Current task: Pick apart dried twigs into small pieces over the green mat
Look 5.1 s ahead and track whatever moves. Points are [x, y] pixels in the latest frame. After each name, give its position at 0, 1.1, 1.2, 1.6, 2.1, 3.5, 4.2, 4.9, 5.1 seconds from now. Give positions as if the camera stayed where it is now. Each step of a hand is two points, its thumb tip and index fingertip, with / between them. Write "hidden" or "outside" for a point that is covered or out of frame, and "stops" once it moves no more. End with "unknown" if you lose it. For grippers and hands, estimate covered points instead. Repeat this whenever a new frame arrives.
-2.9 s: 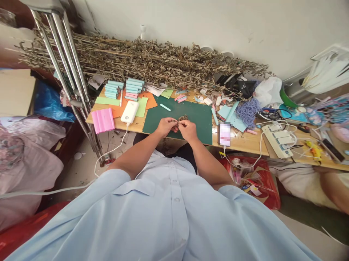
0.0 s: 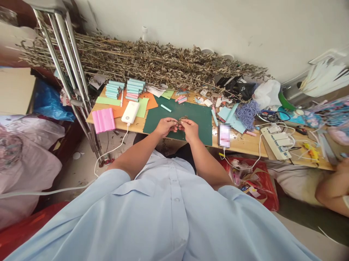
left hand: [179, 123]/[177, 122] [179, 123]/[177, 122] [179, 123]/[177, 123] [179, 123]/[177, 123] [180, 124]/[177, 124] [181, 130]/[181, 123] stops

